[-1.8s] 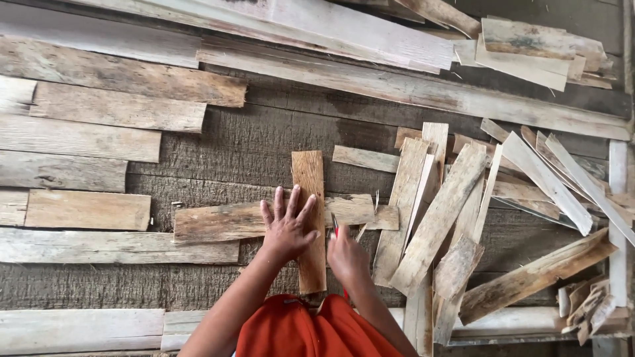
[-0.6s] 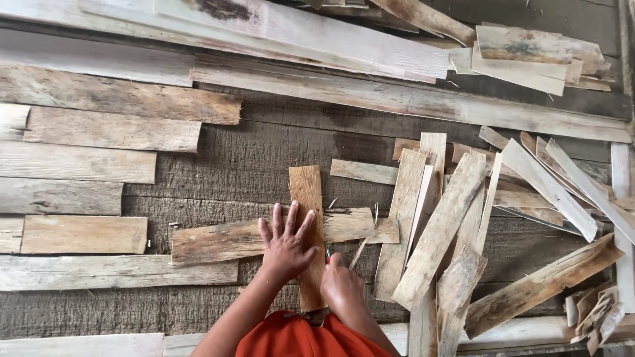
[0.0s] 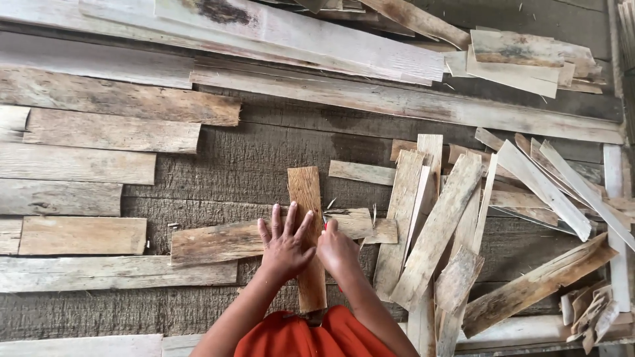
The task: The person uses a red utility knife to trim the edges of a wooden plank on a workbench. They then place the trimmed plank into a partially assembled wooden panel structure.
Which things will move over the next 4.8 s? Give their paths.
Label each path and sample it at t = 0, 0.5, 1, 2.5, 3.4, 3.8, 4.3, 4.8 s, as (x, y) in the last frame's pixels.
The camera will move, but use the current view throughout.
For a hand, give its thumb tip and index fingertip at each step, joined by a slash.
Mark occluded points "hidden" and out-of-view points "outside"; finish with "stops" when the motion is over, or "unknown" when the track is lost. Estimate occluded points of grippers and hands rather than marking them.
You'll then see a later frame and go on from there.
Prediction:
red utility knife: (325, 227) (327, 257) (327, 234) (327, 234) (328, 254) (334, 267) (340, 263) (345, 284)
right hand: (326, 236)/(331, 228) (327, 268)/(333, 262) (322, 245)/(328, 240) (328, 243)/(333, 235) (326, 264)/(334, 256) (334, 274)/(338, 268) (340, 269)/(344, 268) (362, 233)/(371, 228)

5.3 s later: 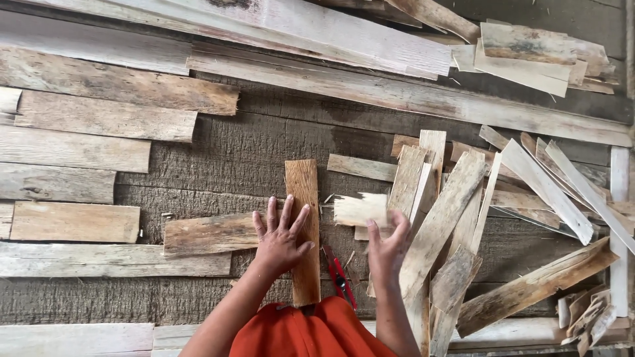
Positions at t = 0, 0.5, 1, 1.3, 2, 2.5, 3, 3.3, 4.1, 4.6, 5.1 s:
red utility knife: (340, 280) (334, 268) (337, 225) (324, 215) (322, 217) (331, 260) (379, 263) stops
short orange-brown plank: (304, 232) (304, 231) (305, 232) (304, 232) (304, 232) (305, 232) (304, 233) (307, 229) (365, 198) stops
dark-stained weathered plank: (238, 232) (240, 232) (241, 232) (241, 232) (240, 231) (241, 232) (239, 233) (239, 233) (241, 233) (301, 167) (302, 180)
left hand: (313, 247)/(308, 207) (315, 243)/(309, 205) (315, 247)/(309, 207) (313, 246)/(309, 207) (313, 246)/(308, 207) (314, 244)/(309, 205) (299, 232)/(304, 202) (289, 223)/(291, 194) (297, 253)/(305, 256) (302, 247)/(299, 233) (282, 241)/(290, 242)
right hand: (371, 220)/(392, 212) (336, 278)/(342, 271) (331, 231)/(336, 233) (323, 226)/(329, 223) (320, 229)/(327, 223) (332, 267)/(336, 266) (292, 270)/(323, 235) (314, 257)/(328, 235) (309, 234)/(307, 216) (312, 243)/(318, 231) (311, 259)/(319, 245)

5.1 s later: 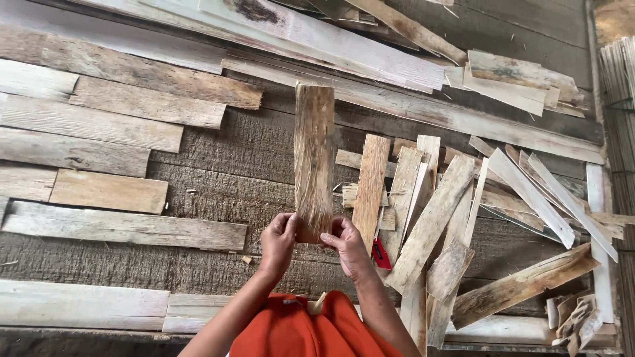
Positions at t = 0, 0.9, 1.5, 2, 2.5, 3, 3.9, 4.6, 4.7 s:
red utility knife: (380, 254) (380, 254) (382, 250) (367, 231) (349, 212) (368, 212) (381, 238) (364, 223) (372, 209)
dark-stained weathered plank: (315, 164) (287, 193) (274, 198) (294, 197) (296, 204) (299, 207) (304, 175) (323, 190) (330, 196)
left hand: (294, 217)/(301, 219) (293, 210)/(294, 199) (293, 215)/(287, 209) (315, 204)/(313, 210) (313, 204)/(311, 217) (315, 207)/(313, 220) (319, 199)/(311, 187) (316, 210)/(308, 182) (317, 220)/(314, 187)
right hand: (320, 235)/(327, 223) (356, 243)/(352, 235) (377, 266)/(384, 256) (359, 237)/(356, 239) (344, 218)/(349, 219) (364, 214)/(368, 216) (365, 224)/(374, 217) (346, 216)/(346, 211) (361, 207)/(362, 199)

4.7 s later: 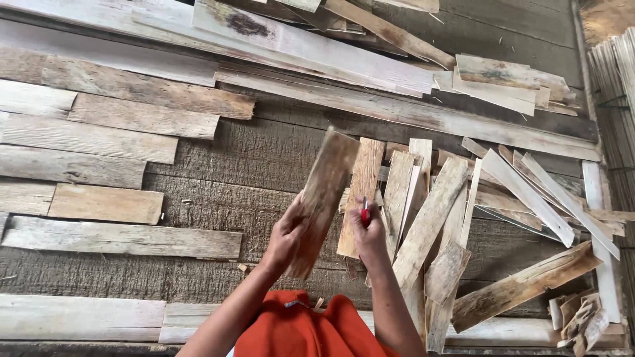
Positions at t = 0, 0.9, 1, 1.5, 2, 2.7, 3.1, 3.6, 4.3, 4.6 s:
red utility knife: (365, 215) (336, 230) (332, 228) (335, 237) (373, 235) stops
dark-stained weathered plank: (322, 203) (260, 258) (259, 257) (258, 255) (270, 247) (259, 237) (234, 251) (108, 255) (14, 263) (5, 263)
left hand: (310, 227)/(306, 195) (274, 248)/(278, 246) (271, 248)/(275, 245) (269, 243)/(273, 242) (275, 239)/(281, 227) (283, 250)/(291, 247) (256, 261)/(266, 263) (147, 263)/(164, 269) outside outside
right hand: (353, 213)/(354, 205) (334, 239)/(335, 234) (333, 238)/(334, 234) (333, 246)/(335, 243) (338, 235)/(338, 224) (347, 238)/(349, 238) (330, 236)/(333, 238) (157, 287)/(153, 260) (76, 284)/(60, 262) (66, 286)/(53, 262)

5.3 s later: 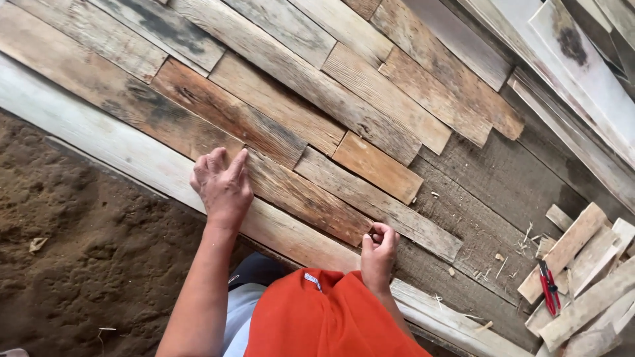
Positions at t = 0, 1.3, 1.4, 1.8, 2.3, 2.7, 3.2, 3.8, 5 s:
dark-stained weathered plank: (306, 199) (304, 203) (304, 202) (293, 197) (288, 197) (289, 196) (276, 192) stops
left hand: (242, 172)/(246, 155) (241, 176)/(247, 152) (242, 171)/(247, 152) (298, 186)/(289, 157) (302, 189)/(286, 156) (316, 195)/(320, 163) (343, 204)/(347, 183) (393, 208)/(403, 188) (398, 206)/(405, 190)
right hand: (369, 237)/(374, 227) (359, 235)/(371, 224) (359, 235)/(371, 223) (342, 235)/(349, 219) (337, 236)/(350, 215) (393, 233)/(402, 220) (393, 232)/(400, 219) (408, 204)/(415, 196) (443, 205)/(443, 204)

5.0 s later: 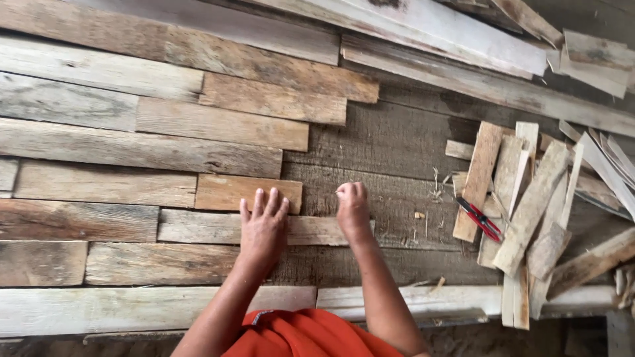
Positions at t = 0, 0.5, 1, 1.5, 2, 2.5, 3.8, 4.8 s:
red utility knife: (480, 219) (480, 219) (480, 219) (480, 219) (480, 217) (490, 246) stops
long pale mottled plank: (534, 207) (534, 207) (534, 207) (534, 207) (534, 207) (532, 208) (394, 219) (383, 200)
left hand: (287, 221)/(288, 201) (336, 260)/(342, 254) (394, 284)/(395, 270) (424, 277)/(430, 264) (448, 278)/(457, 256) (453, 279)/(457, 270) (417, 258)/(416, 255) (307, 236)/(295, 212)
right hand: (340, 194)/(340, 193) (363, 258)/(365, 253) (438, 262)/(426, 256) (444, 237)/(443, 228) (479, 232)/(486, 223) (520, 254)/(525, 247) (442, 264)/(441, 235) (400, 229)/(398, 191)

